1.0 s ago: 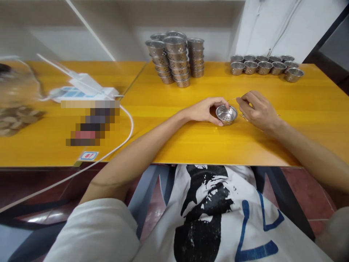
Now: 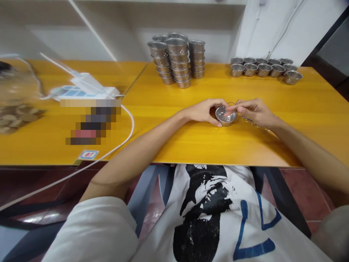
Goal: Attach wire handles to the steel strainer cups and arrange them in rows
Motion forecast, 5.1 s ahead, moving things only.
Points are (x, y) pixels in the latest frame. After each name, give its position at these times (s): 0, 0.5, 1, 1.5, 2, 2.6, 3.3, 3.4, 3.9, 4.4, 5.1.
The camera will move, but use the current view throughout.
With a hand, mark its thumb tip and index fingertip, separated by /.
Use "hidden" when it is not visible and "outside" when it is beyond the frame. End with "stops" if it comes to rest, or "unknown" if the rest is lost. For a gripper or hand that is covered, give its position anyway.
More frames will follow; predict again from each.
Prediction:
steel strainer cup: (225, 115) (224, 115) (221, 116) (220, 115) (222, 115) (225, 109) (228, 107) (228, 107) (232, 109) (235, 115) (233, 108)
curved wire handle: (232, 105) (230, 110) (226, 117) (223, 118) (224, 118) hidden hidden hidden hidden hidden hidden
left hand: (223, 130)/(228, 112) (223, 130)/(227, 114) (224, 133)/(226, 115) (222, 130)/(226, 115) (222, 129)/(225, 115) (228, 124)/(227, 103) (229, 119)/(233, 95) (228, 118)/(233, 95) (234, 120)/(238, 98) (236, 124)/(245, 104) (232, 119)/(237, 98)
right hand: (236, 112)/(228, 114) (230, 120)/(226, 119) (227, 124)/(229, 121) (223, 122)/(229, 120) (223, 122)/(230, 121) (231, 104)/(233, 100) (231, 102)/(234, 101) (232, 101)/(234, 101) (230, 110)/(235, 102) (226, 112)/(237, 107) (236, 108)/(233, 103)

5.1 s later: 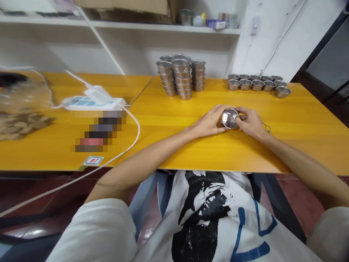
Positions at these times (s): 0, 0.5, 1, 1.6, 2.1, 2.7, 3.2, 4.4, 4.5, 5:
steel strainer cup: (230, 119) (240, 102) (255, 97) (270, 92) stops
steel strainer cup: (181, 65) (181, 65) (181, 65) (181, 65) (181, 65) (181, 65) (181, 64) (219, 118) (218, 120) (220, 126)
left hand: (229, 129)/(233, 110) (222, 122)/(222, 106) (220, 122)/(222, 111) (220, 121)/(223, 112) (203, 101)/(207, 94) (188, 76)/(185, 65) (192, 62)/(180, 65) (217, 129)/(218, 113) (216, 132)/(220, 111) (216, 137)/(224, 120)
right hand: (233, 119)/(230, 114) (242, 108)/(243, 107) unknown

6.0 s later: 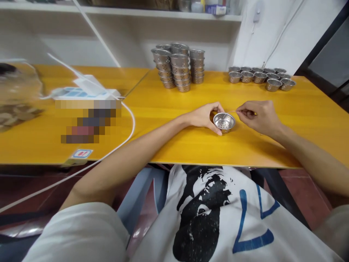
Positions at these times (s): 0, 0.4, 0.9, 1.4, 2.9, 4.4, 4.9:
steel strainer cup: (224, 122) (224, 123) (224, 122) (224, 124) (225, 113) (258, 84) (258, 84)
curved wire handle: (233, 112) (230, 111) (229, 113) (227, 116) hidden hidden hidden
left hand: (222, 137)/(222, 116) (223, 137)/(221, 116) (223, 137)/(222, 116) (222, 137)/(225, 118) (224, 129)/(228, 107) (220, 117)/(226, 99) (220, 120)/(227, 102)
right hand: (238, 112)/(236, 117) (235, 112)/(235, 116) (229, 114)/(229, 114) (229, 122)/(227, 119) (227, 116)/(226, 110) (257, 83)/(259, 84) (243, 97)/(245, 83)

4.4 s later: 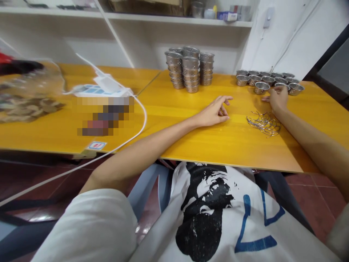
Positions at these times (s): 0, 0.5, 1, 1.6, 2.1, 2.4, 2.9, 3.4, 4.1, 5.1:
steel strainer cup: (190, 63) (190, 63) (190, 63) (189, 60) (223, 108) (228, 119) (228, 124) (230, 126) (231, 127) (226, 125)
curved wire handle: hidden hidden hidden hidden hidden hidden (256, 103) (229, 119) stops
left hand: (227, 118)/(233, 100) (226, 121)/(234, 103) (223, 111)/(228, 100) (204, 56)/(193, 58) (221, 120)/(216, 117) (225, 129)/(221, 125) (225, 136)/(228, 113) (224, 139)/(230, 115) (223, 141)/(226, 116) (221, 138)/(228, 124)
right hand: (264, 86)/(267, 87) (250, 99)/(252, 85) (253, 100)/(254, 89) (253, 98)/(254, 97) (260, 106)/(254, 106) (255, 112)/(252, 113) (253, 96)/(248, 97) (229, 118)/(229, 121) (227, 117)/(225, 121) (232, 130)/(230, 128)

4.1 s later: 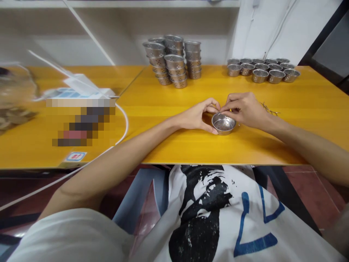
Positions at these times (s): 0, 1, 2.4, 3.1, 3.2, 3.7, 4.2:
steel strainer cup: (224, 122) (218, 121) (214, 120) (215, 107) (216, 107) (222, 113) (223, 113)
left hand: (217, 139)/(218, 111) (214, 135)/(221, 120) (215, 137)/(217, 120) (222, 124)/(216, 98) (223, 123)/(217, 97) (225, 125)/(226, 102) (224, 124)/(227, 102)
right hand: (219, 112)/(218, 116) (225, 126)/(223, 124) (216, 129)/(223, 125) (218, 106)/(216, 98) (218, 104)/(216, 99) (218, 114)/(224, 102) (217, 114)/(224, 103)

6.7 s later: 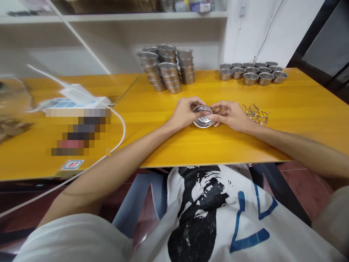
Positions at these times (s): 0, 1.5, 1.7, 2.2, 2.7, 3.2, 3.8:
steel strainer cup: (203, 116) (236, 78) stops
left hand: (211, 114)/(205, 109) (201, 110)/(203, 101) (201, 110)/(203, 102) (201, 112)/(203, 103) (199, 109)/(202, 103) (164, 56)/(152, 62) (153, 40)/(144, 57)
right hand: (206, 120)/(209, 111) (229, 96)/(227, 92) (230, 93)/(230, 91) (228, 93)/(229, 85) (231, 90)/(232, 87) (236, 85)/(237, 84) (235, 95)/(236, 93)

